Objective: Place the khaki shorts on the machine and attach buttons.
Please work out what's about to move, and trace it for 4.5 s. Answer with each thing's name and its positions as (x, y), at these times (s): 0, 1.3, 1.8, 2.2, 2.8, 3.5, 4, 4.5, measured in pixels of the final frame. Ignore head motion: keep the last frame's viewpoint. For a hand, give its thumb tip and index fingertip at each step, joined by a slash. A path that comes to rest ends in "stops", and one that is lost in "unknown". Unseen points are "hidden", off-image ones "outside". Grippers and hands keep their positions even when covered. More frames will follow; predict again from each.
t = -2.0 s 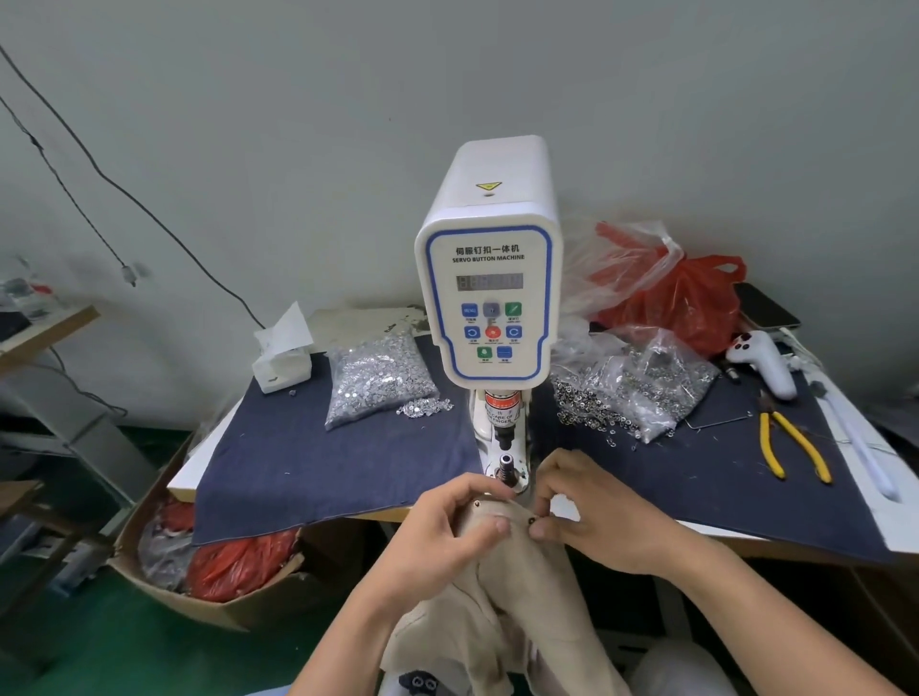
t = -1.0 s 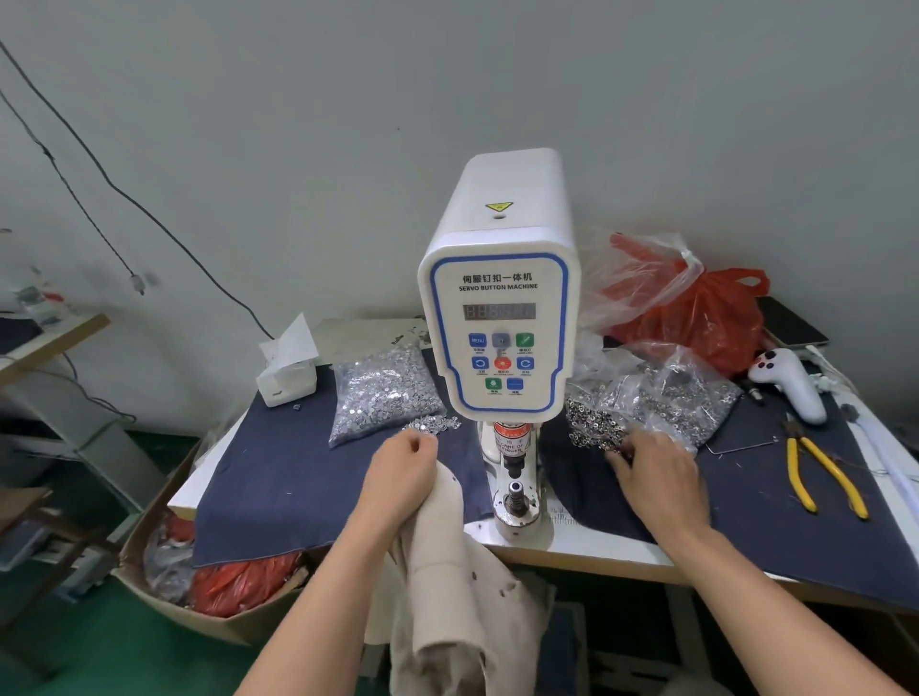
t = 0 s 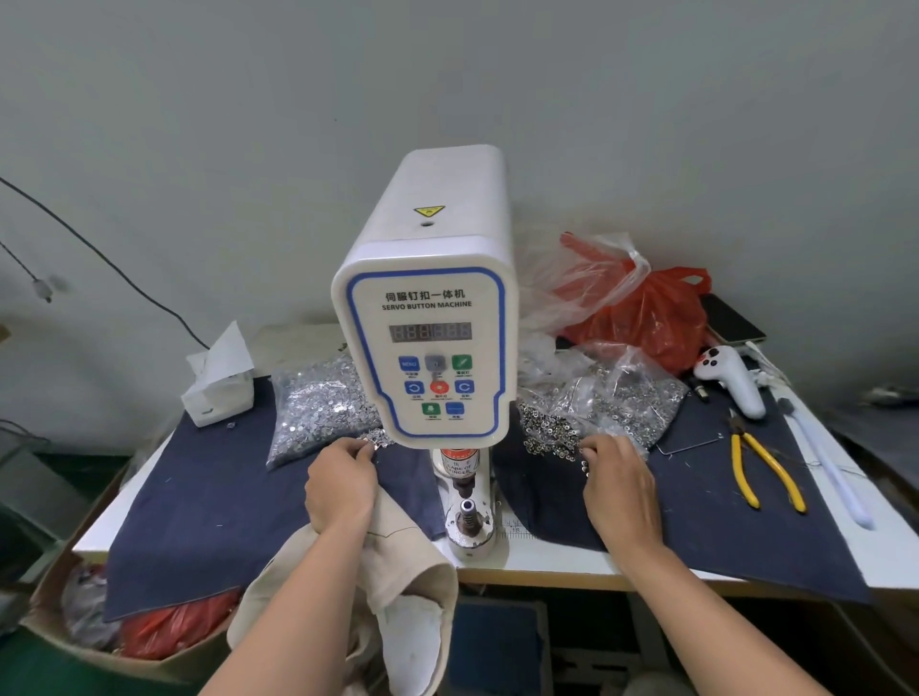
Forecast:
light khaki shorts: (391, 588) (387, 599) (405, 642) (430, 676) (465, 674) (471, 675) (476, 671) (474, 690)
left hand: (363, 446)/(366, 447) (356, 452)/(357, 442) (372, 491)/(373, 486) (409, 504)/(411, 503) (444, 494)/(449, 492) (467, 500)/(466, 503) (467, 498)/(466, 498) (406, 510)/(439, 512)
right hand: (593, 456)/(587, 454) (588, 456)/(586, 445) (518, 459)/(524, 479) (471, 487)/(464, 507) (484, 484)/(464, 500) (558, 471)/(537, 490) (560, 474)/(539, 492) (466, 607)/(462, 596)

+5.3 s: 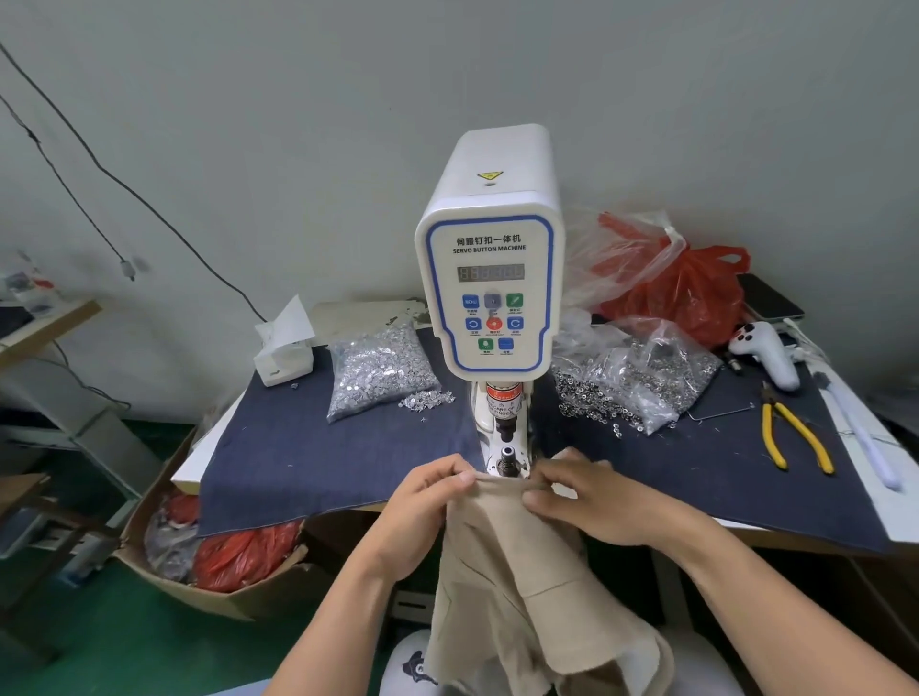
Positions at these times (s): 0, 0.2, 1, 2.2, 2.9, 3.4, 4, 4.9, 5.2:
light khaki shorts: (524, 581) (529, 567) (538, 552) (537, 554) (537, 555) (534, 566) (449, 538) (447, 545) (442, 543)
left hand: (484, 472)/(470, 498) (487, 465)/(481, 489) (489, 444)/(488, 468) (482, 450)/(493, 469) (480, 449)/(492, 466) (499, 464)/(481, 498) (415, 406)/(413, 408) (410, 413)/(417, 409) (413, 407)/(421, 400)
right hand: (526, 494)/(540, 512) (539, 451)/(558, 479) (549, 445)/(557, 454) (553, 453)/(558, 459) (551, 454)/(554, 462) (529, 451)/(531, 472) (613, 412)/(610, 420) (595, 419)/(586, 412) (559, 429)/(557, 433)

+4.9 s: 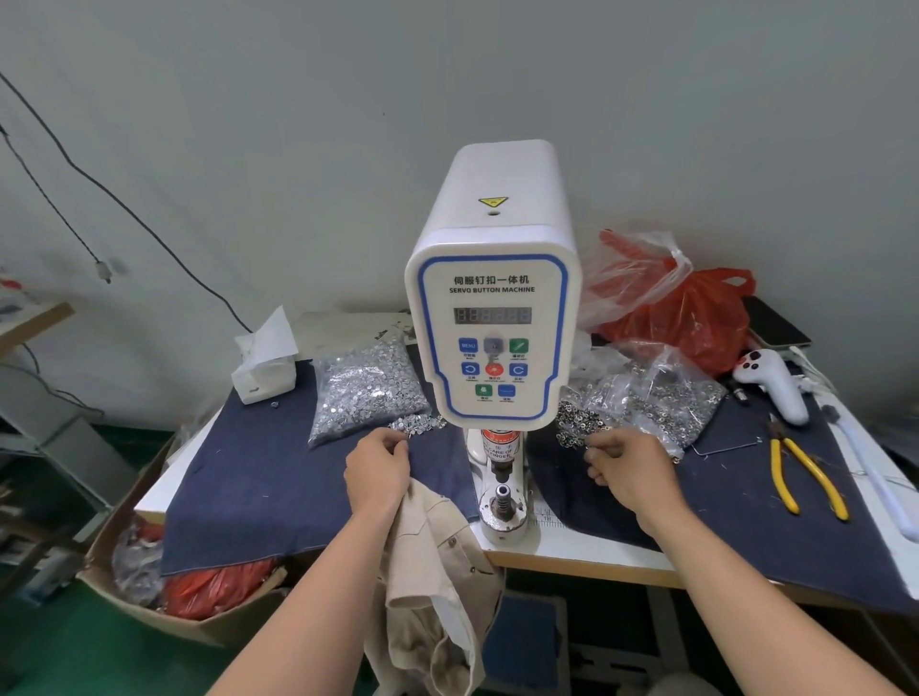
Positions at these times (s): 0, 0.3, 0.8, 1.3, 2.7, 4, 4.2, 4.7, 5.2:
light khaki shorts: (434, 588) (429, 589) (458, 632) (486, 645) (495, 641) (518, 642) (526, 618) (522, 608) (525, 610)
left hand: (397, 442)/(405, 437) (400, 436)/(409, 429) (450, 482)/(445, 473) (476, 490)/(478, 480) (503, 482)/(499, 484) (479, 496)/(449, 538) (470, 475)/(449, 519) (465, 474)/(453, 516) (463, 474)/(452, 518)
right hand: (595, 454)/(586, 446) (557, 466)/(555, 470) (514, 489)/(509, 490) (504, 487)/(503, 494) (577, 480)/(557, 484) (538, 517)/(559, 547) (535, 484)/(562, 515) (529, 480)/(553, 513) (530, 478)/(560, 513)

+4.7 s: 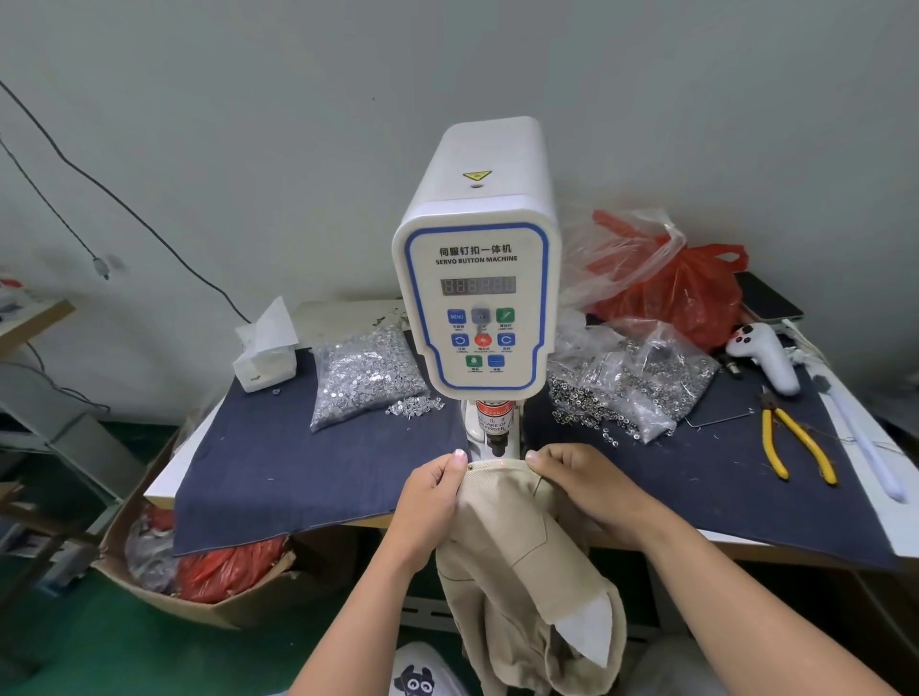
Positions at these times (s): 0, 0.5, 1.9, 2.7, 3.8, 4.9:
light khaki shorts: (520, 574) (523, 576) (519, 595) (472, 632) (574, 624) (479, 619)
left hand: (463, 450)/(452, 490) (460, 450)/(451, 493) (452, 465)/(463, 500) (403, 499)/(392, 520) (523, 562)/(519, 537) (346, 527)/(369, 505)
right hand: (525, 453)/(548, 484) (525, 452)/(555, 484) (539, 474)/(521, 469) (552, 563)/(515, 517) (525, 543)/(527, 519) (545, 572)/(531, 548)

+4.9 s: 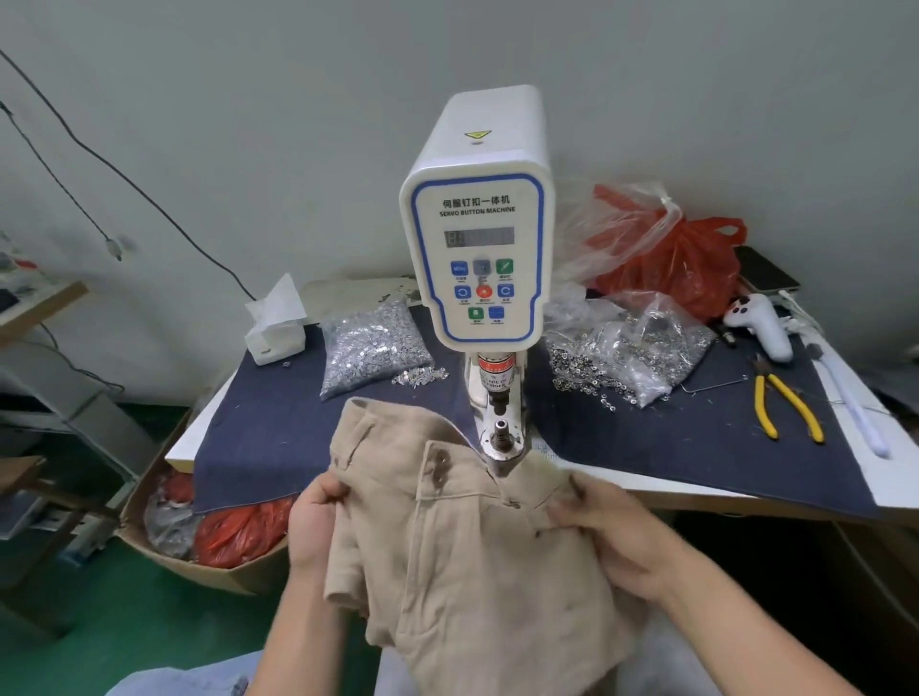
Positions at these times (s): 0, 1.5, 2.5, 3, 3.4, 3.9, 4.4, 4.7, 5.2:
light khaki shorts: (481, 560) outside hidden hidden hidden hidden hidden hidden hidden
tan shorts with navy frayed patches: hidden hidden hidden outside outside (253, 587) (454, 587) (505, 585) (486, 591)
right hand: (542, 514)/(530, 498) outside (705, 672)/(713, 684) outside unknown

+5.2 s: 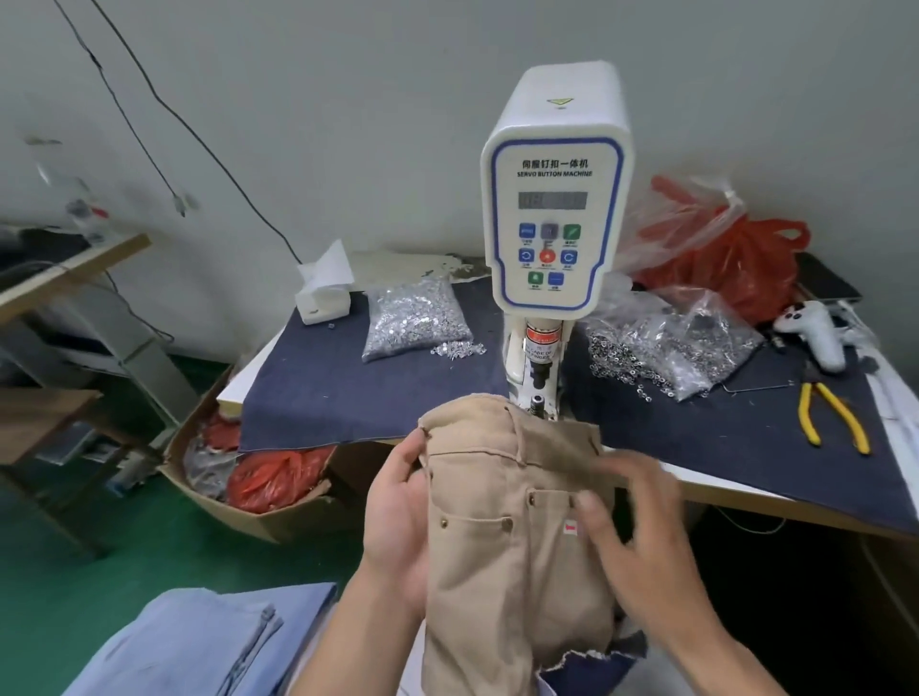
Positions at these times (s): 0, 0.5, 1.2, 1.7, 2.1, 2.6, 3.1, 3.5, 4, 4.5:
tan shorts with navy frayed patches: (514, 545) (526, 532) (492, 569) (509, 566) (493, 588) (478, 515) (461, 500) (503, 562) (522, 561) (450, 525)
left hand: (433, 439)/(506, 433) (466, 475)/(451, 434) (484, 456)/(482, 435) (485, 478)/(472, 439) (500, 523)/(484, 532) (413, 461)/(406, 451) (392, 455)/(408, 443) (401, 470)/(376, 421) (488, 466)/(502, 466) (428, 371)/(451, 418)
right hand: (571, 493)/(580, 464) (601, 493)/(601, 494) (506, 537)/(510, 538) (524, 549)/(528, 531) (538, 531)/(522, 503) (524, 610)/(540, 596) (502, 615)/(509, 611) (502, 497)/(523, 512) (553, 481)/(584, 503) (657, 371)/(668, 358)

